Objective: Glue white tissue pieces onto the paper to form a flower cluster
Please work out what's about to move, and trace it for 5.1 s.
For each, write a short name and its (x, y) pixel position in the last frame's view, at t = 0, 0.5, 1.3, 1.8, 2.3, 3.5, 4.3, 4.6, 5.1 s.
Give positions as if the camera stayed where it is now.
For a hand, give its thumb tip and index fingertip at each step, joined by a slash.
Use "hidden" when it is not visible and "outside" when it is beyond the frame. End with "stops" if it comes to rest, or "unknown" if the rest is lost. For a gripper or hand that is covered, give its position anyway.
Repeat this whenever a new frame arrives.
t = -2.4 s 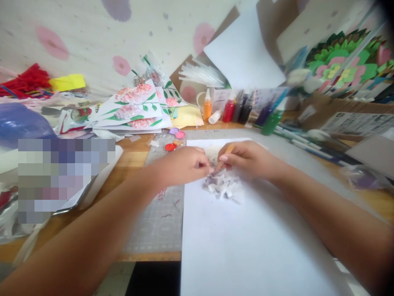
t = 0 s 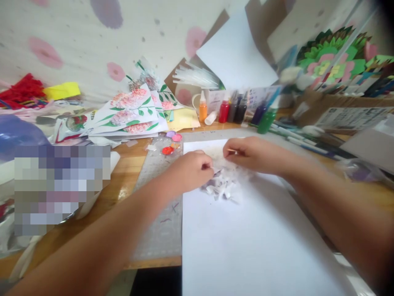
pointed wooden stick: hidden (246, 144) (252, 138) (238, 136) (229, 149) (225, 159) (224, 160) (219, 160) (287, 109)
left hand: (210, 170)/(208, 176) (210, 165)/(208, 171) (208, 170)/(205, 176) (203, 166)/(203, 168) (204, 173)/(206, 179) (203, 173)/(204, 179) (204, 175)/(205, 179) (199, 161)/(203, 160) (209, 165)/(210, 170)
right hand: (230, 157)/(229, 160) (237, 147)/(236, 147) (244, 129)/(234, 145) (232, 133)/(239, 144) (224, 153)/(226, 161) (219, 168)/(219, 173) (218, 171)/(217, 175) (212, 170)/(215, 176) (278, 102)/(280, 114)

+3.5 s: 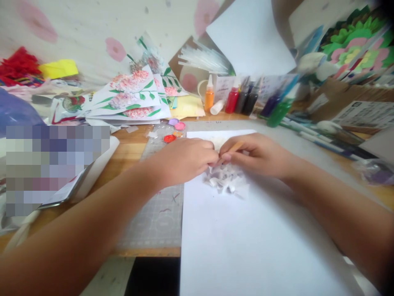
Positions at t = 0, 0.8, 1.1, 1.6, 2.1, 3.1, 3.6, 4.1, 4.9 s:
pointed wooden stick: (233, 150) (231, 151) (226, 151) (314, 95) (270, 115) hidden hidden (247, 131) (231, 148)
white tissue piece: hidden hidden hidden hidden hidden hidden (248, 132) (228, 133) (217, 151)
left hand: (206, 164)/(207, 170) (207, 166)/(207, 170) (203, 151)/(207, 150) (214, 156)/(214, 161) (212, 162)/(207, 165) (220, 166)/(212, 169) (220, 165)/(214, 167) (220, 167)/(212, 173) (220, 158)/(206, 164)
right hand: (225, 159)/(225, 165) (223, 163)/(222, 167) (217, 161)/(219, 167) (303, 86)/(305, 100) (262, 109)/(261, 122) (258, 138)/(257, 135) (261, 135)/(260, 137) (245, 137)/(240, 135) (234, 147)/(224, 147)

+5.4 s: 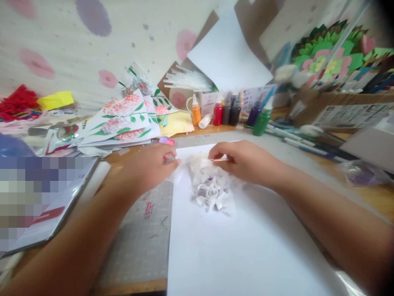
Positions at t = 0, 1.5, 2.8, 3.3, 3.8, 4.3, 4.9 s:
pointed wooden stick: (220, 160) (211, 176) (214, 176) (214, 168) (207, 170) (212, 176) (212, 173)
white tissue piece: (201, 162) hidden (202, 177) (205, 176) (200, 167) (203, 169) (206, 181)
left hand: (180, 162)/(177, 162) (197, 195)/(199, 200) (197, 173)/(201, 175) (204, 179)/(204, 175) (200, 168)/(198, 171) (198, 174)/(199, 164) (201, 176)/(202, 182)
right hand: (217, 161)/(210, 160) (214, 177)/(209, 184) (216, 175)/(205, 174) (213, 173)/(206, 167) (205, 178)/(207, 168) (216, 174)/(204, 167) (217, 175)/(207, 177)

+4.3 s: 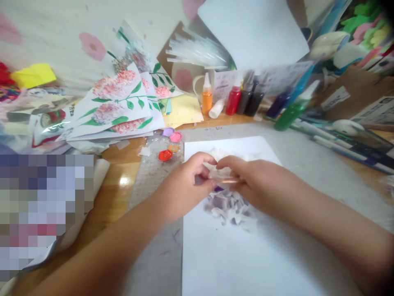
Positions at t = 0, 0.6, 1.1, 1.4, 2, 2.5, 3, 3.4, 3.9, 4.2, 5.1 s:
pointed wooden stick: (230, 182) (230, 179) (273, 162) (290, 149) (268, 154) (237, 177) (231, 177) (231, 179) (245, 162) (345, 109) (282, 149)
white tissue piece: (219, 173) (223, 188) hidden hidden hidden hidden hidden hidden hidden hidden hidden
left hand: (215, 180)/(215, 167) (217, 183)/(218, 188) (217, 176)/(212, 189) (219, 176)/(206, 190) (220, 181)/(210, 191) (219, 184)/(211, 188) (215, 184)/(210, 188) (212, 184)/(209, 190) (214, 183)/(210, 186) (212, 178)/(210, 177) (218, 192)/(221, 185)
right hand: (234, 180)/(219, 169) (238, 184)/(225, 184) (276, 155)/(254, 176) (280, 143)/(259, 170) (250, 157)/(246, 172) (223, 188)/(229, 192) (219, 187)/(226, 195) (220, 187)/(229, 195) (234, 165)/(239, 175) (319, 107)/(314, 124) (272, 155)/(263, 154)

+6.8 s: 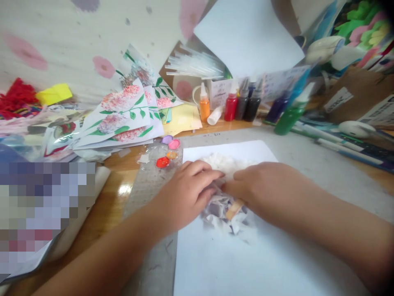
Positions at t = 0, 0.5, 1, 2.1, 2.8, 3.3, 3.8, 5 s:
pointed wooden stick: (235, 208) (242, 208) (250, 163) (242, 177) (273, 160) (307, 133) (272, 152) (290, 178)
left hand: (211, 187)/(223, 179) (214, 191)/(219, 197) (215, 192)/(224, 197) (212, 193)/(218, 198) (209, 185)/(210, 187) (220, 185)/(216, 174) (217, 183)/(218, 187) (217, 185)/(232, 183)
right hand: (247, 193)/(237, 198) (243, 197)/(242, 202) (229, 164)/(239, 176) (230, 187)/(236, 201) (253, 161)/(256, 172) (288, 122)/(278, 147) (255, 152)/(245, 159) (253, 177)/(244, 180)

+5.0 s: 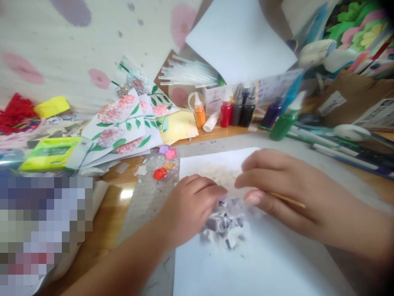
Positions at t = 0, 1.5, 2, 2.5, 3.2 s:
pointed wooden stick: (280, 197) (246, 188) (239, 190) (225, 196) (286, 147)
left hand: (213, 197)/(228, 195) (207, 203)/(212, 208) (208, 203)/(212, 209) (211, 204)/(212, 208) (214, 208)/(221, 208)
right hand: (244, 196)/(238, 195) (241, 195)/(235, 196) (236, 195)/(231, 201) (230, 206)/(228, 211) (272, 144)/(267, 157)

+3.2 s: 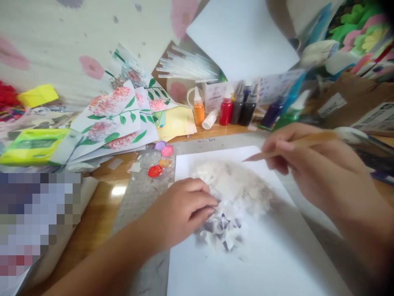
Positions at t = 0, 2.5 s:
left hand: (211, 208)/(219, 208) (209, 223)/(211, 220)

